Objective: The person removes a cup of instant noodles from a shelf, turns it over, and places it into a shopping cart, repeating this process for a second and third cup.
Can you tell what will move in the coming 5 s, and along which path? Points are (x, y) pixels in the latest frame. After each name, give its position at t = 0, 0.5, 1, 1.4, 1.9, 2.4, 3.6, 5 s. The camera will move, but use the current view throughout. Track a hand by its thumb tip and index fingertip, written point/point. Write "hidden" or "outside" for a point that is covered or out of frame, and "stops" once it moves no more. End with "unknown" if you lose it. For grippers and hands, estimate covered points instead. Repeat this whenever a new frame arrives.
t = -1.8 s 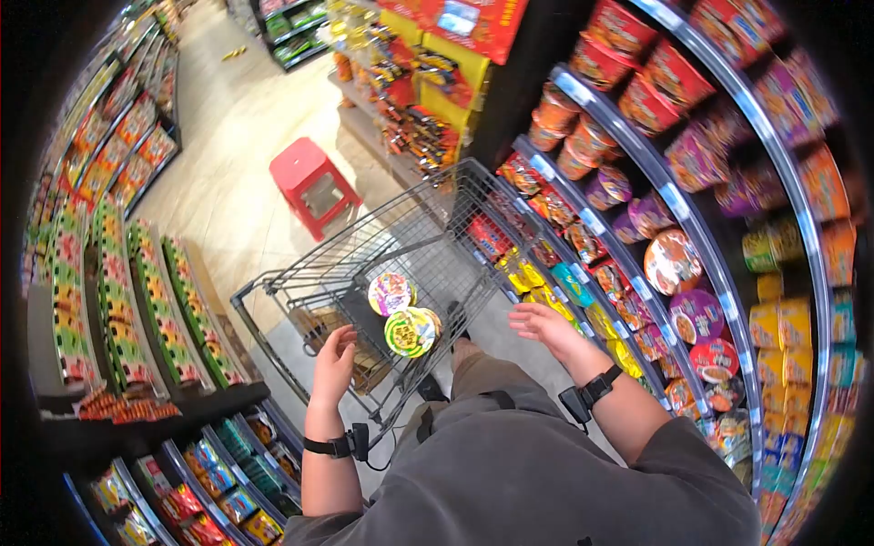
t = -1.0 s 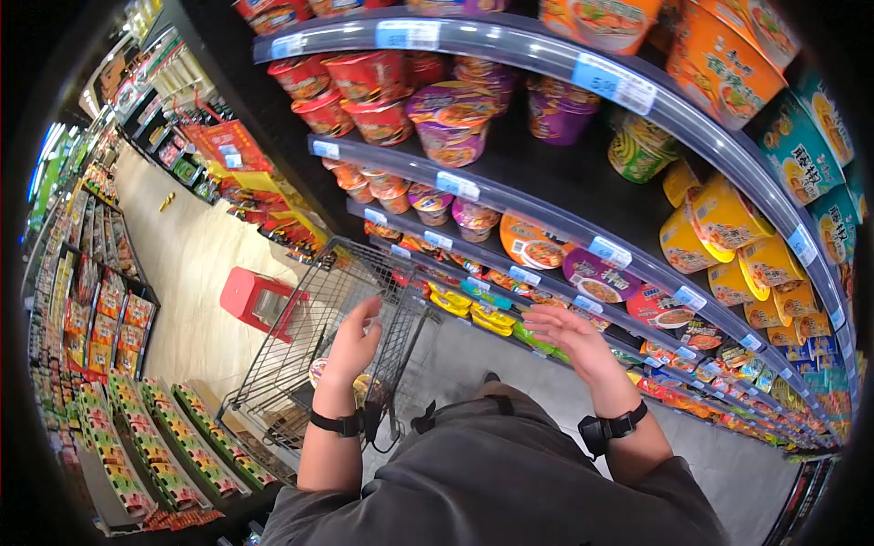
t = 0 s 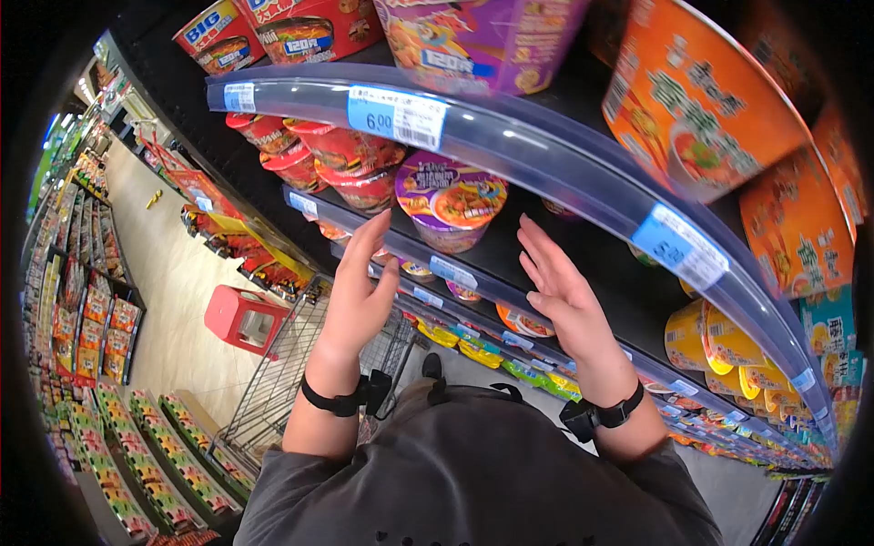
purple instant noodle cup: (451, 199) (453, 207) (470, 296) (421, 404) (309, 471) (263, 497) (296, 417) (296, 420)
green instant noodle cup: (330, 443) (330, 443) (330, 443) (330, 443) (330, 443) (330, 443) (330, 443) (282, 477)
left hand: (392, 261)/(389, 212) (408, 237)/(401, 176) (420, 371)/(403, 303) (397, 468)/(371, 427) (305, 512)/(271, 484) (266, 524)/(244, 503) (295, 432)/(290, 426) (277, 505)/(255, 472)
right hand: (530, 304)/(529, 225) (498, 269)/(507, 194) (525, 356)/(528, 279) (485, 428)/(465, 376) (367, 488)/(333, 451) (297, 509)/(274, 488) (298, 416)/(297, 408) (298, 458)/(303, 463)

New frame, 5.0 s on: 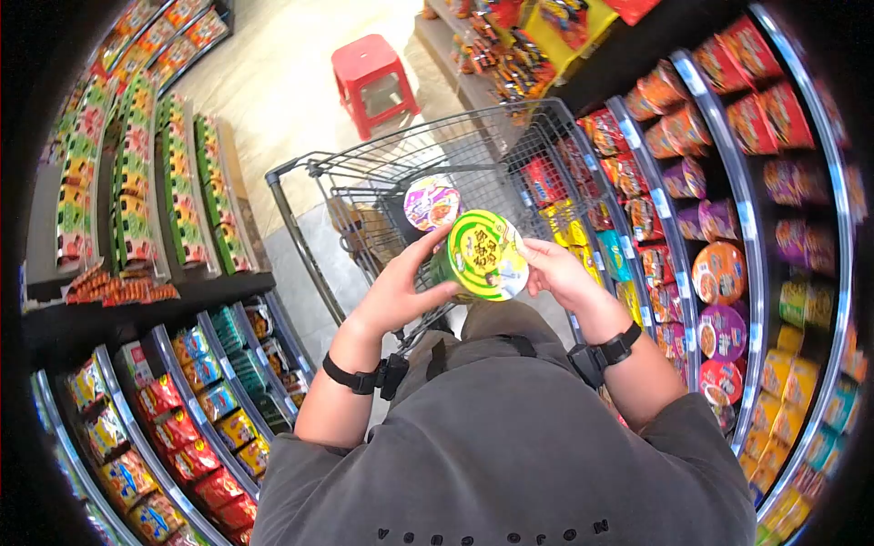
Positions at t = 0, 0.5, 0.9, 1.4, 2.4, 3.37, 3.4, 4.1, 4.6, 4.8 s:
green instant noodle cup: (483, 255) (607, 273) (732, 305) (792, 333) (781, 327) stops
left hand: (458, 291)/(449, 224) (609, 319)/(600, 198) (724, 342)/(743, 266) (779, 355)/(801, 309) (776, 334)/(798, 303) (693, 242)/(704, 209) (684, 237)/(694, 203) (362, 266)/(336, 234) (398, 255)/(378, 231) (414, 244)/(392, 226)
right hand: (519, 243)/(503, 253) (664, 290)/(628, 289) (741, 356)/(742, 319) (775, 390)/(792, 366) (769, 371)/(786, 356) (735, 344)/(734, 330) (732, 341)/(731, 326) (553, 267)/(535, 243) (493, 236)/(483, 223) (472, 214)/(468, 203)

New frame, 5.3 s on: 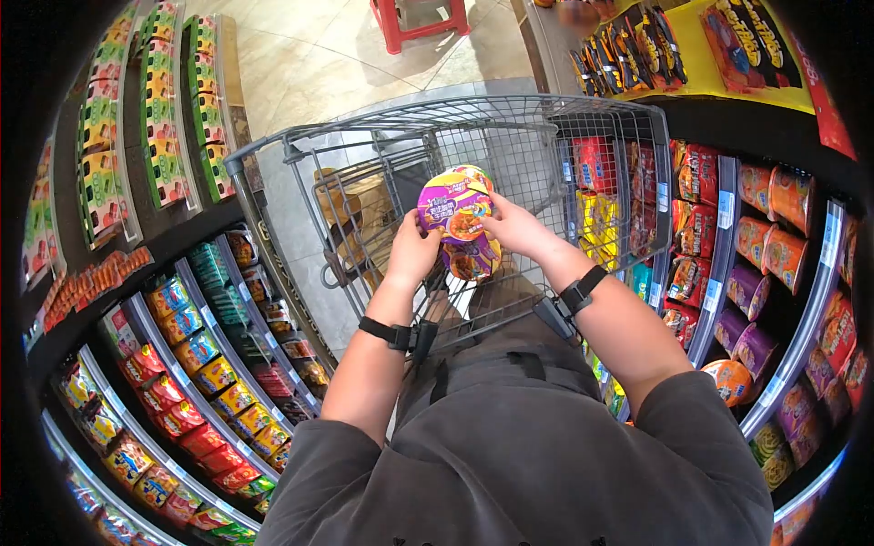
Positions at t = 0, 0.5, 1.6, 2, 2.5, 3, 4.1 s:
purple instant noodle cup: (455, 207) (462, 255) (668, 479) (709, 480) (764, 470) (805, 414) (811, 388)
left hand: (437, 228)/(419, 211) (437, 305)/(405, 234) (627, 499)/(697, 471) (679, 494)/(734, 476) (735, 476)/(779, 470) (788, 420)/(826, 397) (791, 400)/(828, 385)
right hand: (482, 221)/(488, 191) (503, 246)/(490, 249) (678, 493)/(685, 454) (698, 495)/(709, 468) (725, 495)/(754, 474) (776, 445)/(797, 430) (773, 437)/(795, 427)

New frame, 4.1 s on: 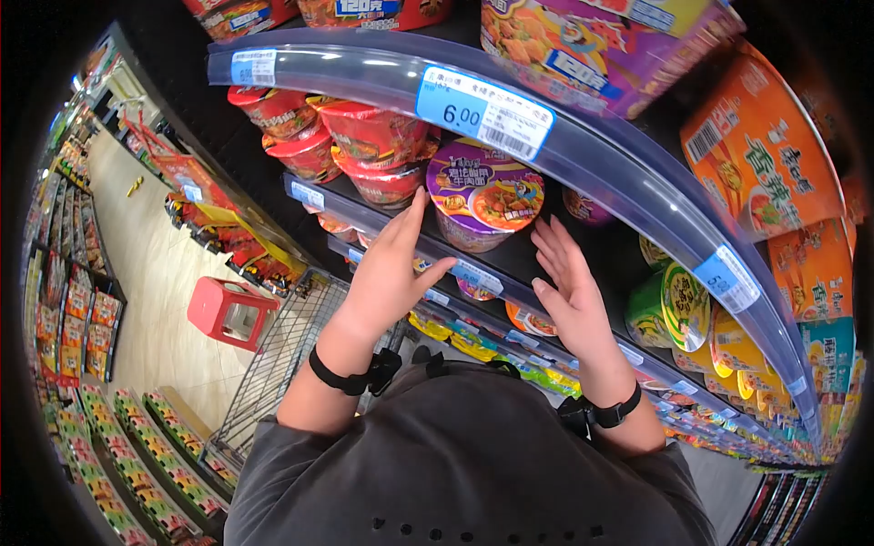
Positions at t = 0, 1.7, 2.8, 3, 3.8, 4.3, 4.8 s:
purple instant noodle cup: (324, 448) (324, 448) (334, 432) (336, 436) (277, 487) (291, 519) (425, 506)
left hand: (449, 263)/(422, 187) (269, 538)/(250, 526) (327, 440)/(323, 439) (327, 444)/(327, 444) (274, 511)/(244, 483) (280, 532)/(255, 485) (408, 521)/(387, 463)
right hand: (536, 284)/(553, 220) outside (334, 430)/(341, 426) (337, 432)/(343, 427) (283, 458)/(285, 462) (322, 501)/(322, 502) (459, 517)/(451, 477)

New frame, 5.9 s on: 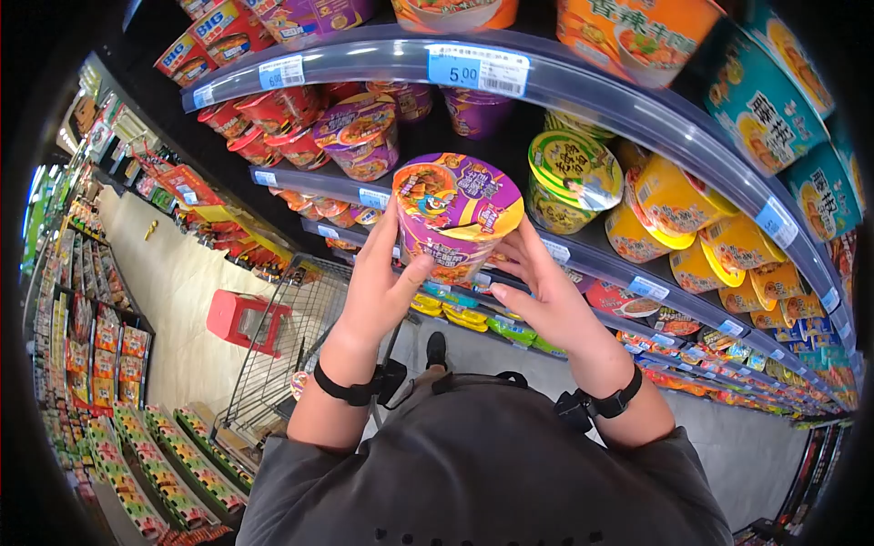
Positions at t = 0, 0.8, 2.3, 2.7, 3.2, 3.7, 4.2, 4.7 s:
purple instant noodle cup: (455, 216) (456, 165) (453, 155) (453, 155) (453, 155) (453, 155) hidden hidden
left hand: (427, 250)/(398, 196) (439, 196)/(414, 138) (261, 442)/(247, 428) (230, 500)/(221, 492) (243, 481)/(239, 473) (275, 422)/(270, 419) (307, 402)/(299, 404) (277, 407)/(270, 403)
right hand: (491, 290)/(514, 205) (470, 203)/(506, 147) (425, 386)/(443, 399) (298, 435)/(319, 446) (281, 423)/(292, 434) (296, 382)/(307, 377) (301, 384)/(305, 379) (294, 383)/(304, 379)

